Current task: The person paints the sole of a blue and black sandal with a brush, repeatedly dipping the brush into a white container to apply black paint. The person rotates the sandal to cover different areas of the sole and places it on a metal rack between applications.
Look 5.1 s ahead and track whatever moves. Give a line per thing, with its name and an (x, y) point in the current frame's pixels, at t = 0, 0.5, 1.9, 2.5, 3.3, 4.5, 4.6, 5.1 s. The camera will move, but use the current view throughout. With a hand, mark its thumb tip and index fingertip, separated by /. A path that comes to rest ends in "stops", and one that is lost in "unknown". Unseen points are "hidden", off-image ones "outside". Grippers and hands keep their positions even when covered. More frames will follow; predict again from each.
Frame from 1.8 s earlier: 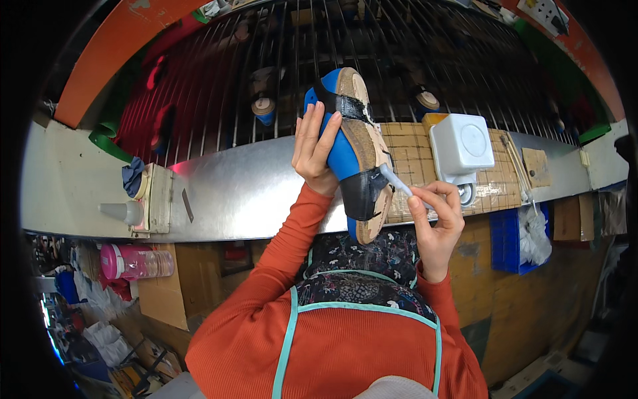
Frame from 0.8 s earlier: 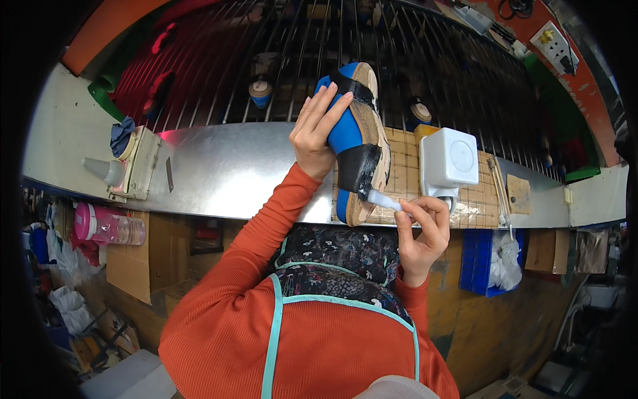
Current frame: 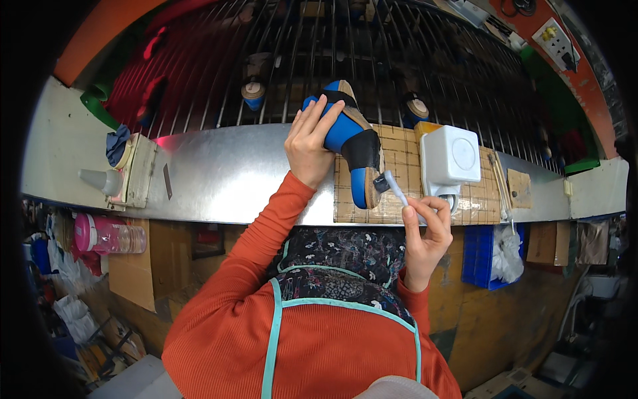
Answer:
blue and black sandal: (352, 142) (349, 137) (383, 174) (381, 200) (383, 202) (325, 201) (324, 204) (317, 193)
white brush with black bristles: (400, 195) (402, 187) (420, 171) (417, 189) (472, 205) (423, 222) (421, 219) (417, 216)
left hand: (337, 132)/(342, 101) (335, 127)/(339, 96) (361, 230)/(381, 195) (358, 251)/(387, 227) (356, 252)/(376, 226) (325, 190)/(350, 177) (332, 195)/(352, 180) (320, 217)/(331, 182)
right hand: (405, 208)/(408, 198) (405, 196)/(411, 186) (421, 178)/(425, 166) (420, 190)/(423, 178) (463, 212)/(449, 205) (424, 230)/(410, 227) (416, 223)/(408, 223) (396, 226)/(407, 223)

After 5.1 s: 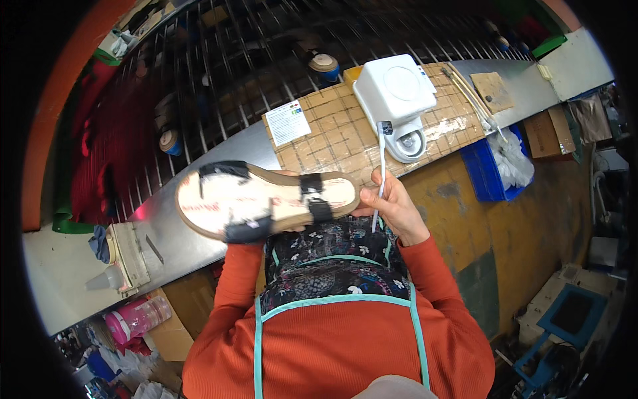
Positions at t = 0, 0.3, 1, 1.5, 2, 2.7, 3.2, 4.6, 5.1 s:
blue and black sandal: (267, 200) (225, 202) (244, 197) (297, 181) (323, 179) (319, 184) (313, 178) (304, 172) (298, 165)
white brush with black bristles: (382, 174) (436, 167) (429, 149) (439, 160) (436, 153) (344, 147) (343, 151) (338, 156) (340, 170)
left hand: (278, 224)/(280, 180) (186, 236)/(234, 152) (196, 192)/(259, 154) (249, 166)/(305, 150) (283, 159)/(326, 149) (303, 194)/(319, 168) (287, 184)/(315, 162) (268, 151)/(312, 153) (261, 141)/(305, 142)
right hand: (362, 194)/(376, 184) (433, 171)/(433, 170) (436, 153)/(437, 151) (445, 158)/(442, 167) (438, 161)/(443, 151) (355, 158)/(353, 140) (354, 158)/(349, 143) (351, 163)/(346, 149) (353, 174)/(347, 161)

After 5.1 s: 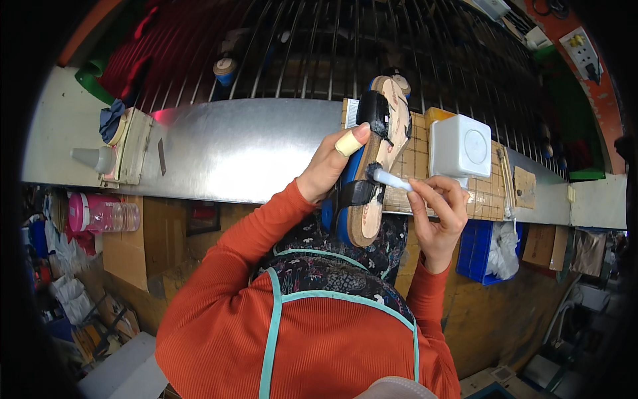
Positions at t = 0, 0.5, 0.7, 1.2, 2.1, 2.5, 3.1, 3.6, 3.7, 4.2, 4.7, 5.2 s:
blue and black sandal: (372, 160) (369, 149) (367, 148) (347, 146) (345, 148) (349, 159) (321, 204) (328, 209) (322, 185) (319, 143) (325, 154) (305, 119)
white brush with black bristles: (402, 185) (397, 198) (393, 208) (390, 212) (384, 195) (380, 198) (335, 196) (348, 178) (361, 148) (342, 183) (354, 172) (395, 186)
left hand: (361, 121)/(382, 145) (357, 106)/(382, 131) (351, 105)/(381, 130) (329, 101)/(359, 118) (335, 105)/(353, 119) (346, 103)/(369, 125) (334, 202)/(364, 188) (334, 166)/(371, 198) (313, 134)/(363, 156) (280, 107)/(331, 115) (285, 137)/(337, 127) (255, 102)/(311, 93)
right hand: (409, 193)/(414, 181) (401, 205)/(405, 193) (405, 206)/(410, 195) (395, 214)/(395, 204) (390, 203)/(393, 192) (388, 203)/(387, 191) (347, 194)/(338, 180) (361, 176)/(353, 164) (377, 155)/(371, 139) (355, 190)/(353, 176) (371, 172)/(379, 156) (405, 193)/(410, 178)

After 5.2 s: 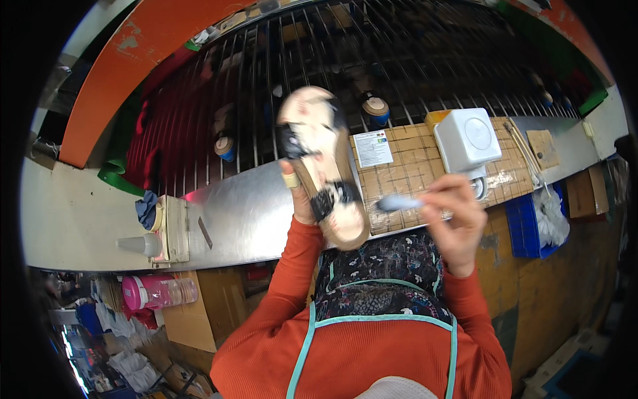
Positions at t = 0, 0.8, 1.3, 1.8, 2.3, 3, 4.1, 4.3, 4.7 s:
blue and black sandal: (322, 168) (360, 180) (364, 182) (367, 184) (368, 184) (368, 184) (372, 187) stops
white brush with black bristles: (415, 202) (415, 135) (415, 148) (414, 150) (413, 148) (417, 152) (423, 157) (424, 157) (426, 147)
left hand: (274, 168)/(319, 143) (368, 178)/(350, 168) (367, 178)/(359, 170) (366, 177)/(364, 175) unknown
right hand: (426, 205)/(425, 191) (421, 150)/(426, 135) (424, 161)/(425, 148) (423, 166)/(427, 151) (422, 165)/(428, 149) (424, 168)/(429, 153) (430, 173)/(435, 157) (431, 171)/(435, 156) (435, 162)/(441, 147)

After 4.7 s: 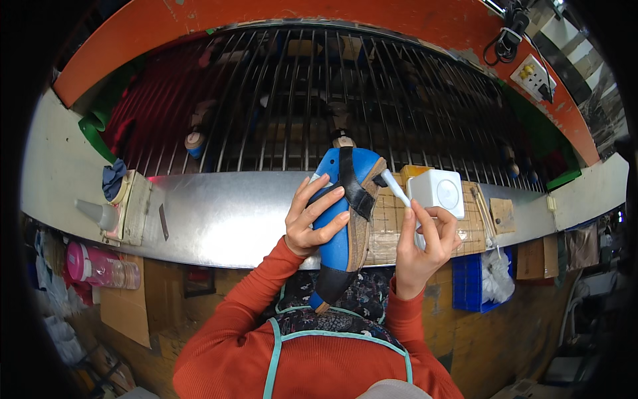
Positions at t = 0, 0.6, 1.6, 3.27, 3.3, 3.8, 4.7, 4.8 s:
blue and black sandal: (347, 222) (308, 215) (293, 181) (325, 262) (327, 268) (342, 294) (341, 289) (342, 289)
white brush with black bristles: (403, 198) (445, 219) (392, 224) (457, 244) (446, 250) (380, 273) (390, 275) (386, 283)
left hand: (345, 217)/(347, 214) (337, 232)/(338, 171) (275, 181)/(322, 160) (325, 255)/(341, 271) (326, 264)/(340, 282) (342, 282)/(360, 309) (343, 280)/(365, 299) (342, 279)/(368, 303)
right hand: (407, 212)/(415, 201) (441, 227)/(441, 218) (399, 221)/(392, 219) (443, 252)/(443, 240) (436, 256)/(436, 245) (393, 273)/(390, 266) (399, 284)/(398, 276) (397, 288)/(396, 280)

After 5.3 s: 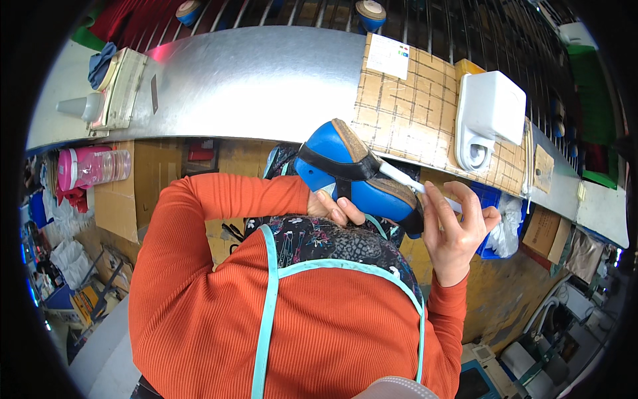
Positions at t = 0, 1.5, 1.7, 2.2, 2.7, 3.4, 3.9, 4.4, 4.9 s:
blue and black sandal: (361, 180) (363, 43) (379, 62) (384, 67) (385, 70) (388, 86) (399, 93) (380, 88) (375, 61)
white brush with black bristles: (416, 185) (475, 131) (461, 96) (442, 95) (467, 92) (457, 113) (472, 116) (481, 110) (515, 163)
left hand: (364, 168)/(389, 213) (369, 31)/outside (375, 43)/(379, 19) (377, 56)/(393, 40) (377, 58)/(392, 44) (392, 66)/(394, 45) (394, 73)/(413, 63) (395, 76)/(384, 35) (404, 106)/(395, 60)
right hand: (428, 197)/(430, 187) (472, 148)/(483, 137) (459, 113)/(475, 102) (443, 118)/(457, 104) (460, 113)/(477, 103) (464, 124)/(478, 110) (472, 133)/(486, 123) (472, 123)/(486, 113) (488, 166)/(490, 159)

